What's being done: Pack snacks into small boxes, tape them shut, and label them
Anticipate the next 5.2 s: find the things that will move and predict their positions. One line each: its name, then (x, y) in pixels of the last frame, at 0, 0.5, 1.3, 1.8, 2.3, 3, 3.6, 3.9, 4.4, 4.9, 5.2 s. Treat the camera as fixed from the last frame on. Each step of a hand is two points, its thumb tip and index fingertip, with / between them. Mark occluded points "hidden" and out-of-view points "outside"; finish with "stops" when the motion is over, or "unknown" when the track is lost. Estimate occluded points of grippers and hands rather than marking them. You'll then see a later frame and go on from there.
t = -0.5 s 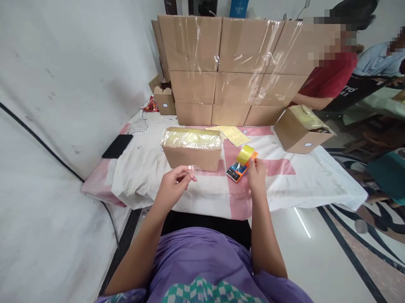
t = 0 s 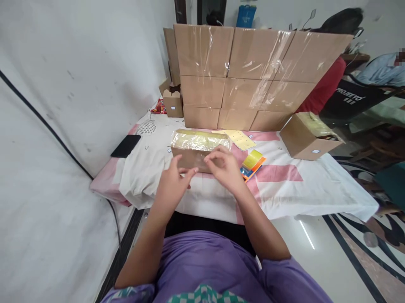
small cardboard box with yellow-taped top: (200, 149) (201, 150) (199, 146) (192, 149) (191, 151) (192, 151) (192, 150) (191, 150) (191, 151) stops
small white label with blue border: (251, 136) (251, 137) (251, 137) (235, 153) (223, 160) (222, 158) (221, 160) (221, 159) (224, 157) (224, 156) (221, 156)
strip of clear tape: (200, 162) (206, 142) hidden hidden hidden hidden hidden hidden hidden hidden hidden
left hand: (196, 168)/(188, 158) (202, 152)/(205, 146) (200, 157)/(203, 148) (191, 161)/(196, 151) (189, 163)/(193, 153) (191, 164)/(195, 152) stops
right hand: (207, 159)/(205, 164) (205, 136)/(209, 132) (250, 137)/(250, 136) (238, 151)/(238, 155) (224, 162)/(224, 155) (221, 171)/(222, 154) (216, 174)/(220, 156) (218, 171)/(221, 156) (223, 166)/(223, 153) (224, 166)/(224, 154) (221, 167)/(220, 154)

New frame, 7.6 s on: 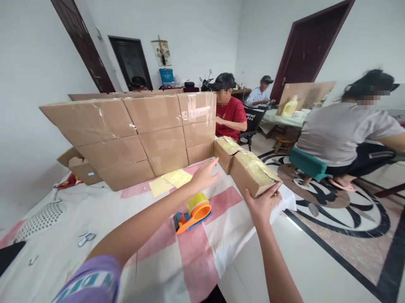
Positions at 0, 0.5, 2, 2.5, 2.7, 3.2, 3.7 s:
small cardboard box with yellow-taped top: (254, 175) (241, 174) (245, 168) (240, 163) (238, 157) (237, 150) (237, 150)
large taped cardboard divider: (155, 137) (150, 135) (153, 135) (153, 135) (153, 135) (159, 131) (173, 131)
small cardboard box with yellow-taped top: (226, 152) (226, 152) (226, 145) (225, 141) (221, 139) stops
left hand: (219, 173)/(218, 159) (117, 135)/(98, 119) (223, 146)/(222, 147) (221, 144)/(220, 144) (203, 151)/(203, 151) (99, 178)/(93, 173) (105, 171)/(103, 166)
right hand: (244, 190)/(279, 184) (230, 190)/(268, 185) (238, 183)/(269, 178) (235, 176)/(264, 169) (233, 169)/(258, 162) (209, 136)/(220, 127) unknown

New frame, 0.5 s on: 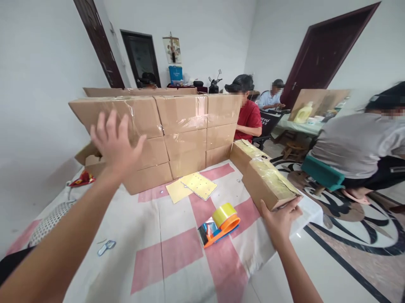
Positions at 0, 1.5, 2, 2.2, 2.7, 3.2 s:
small cardboard box with yellow-taped top: (270, 185) (272, 178) (265, 171) (261, 165) (260, 158) (260, 158)
large taped cardboard divider: (177, 139) (179, 138) (179, 138) (179, 138) (185, 134) (191, 133)
small cardboard box with yellow-taped top: (246, 155) (245, 150) (245, 146) (242, 145) stops
left hand: (147, 138)/(129, 120) (243, 152)/(240, 153) (243, 150)/(241, 150) (227, 157)/(226, 157) (122, 182)/(114, 176) (124, 174)/(121, 167)
right hand: (258, 202)/(302, 199) (265, 194)/(299, 191) (260, 186)/(292, 181) (256, 178)/(284, 172) (234, 141)/(245, 132) unknown

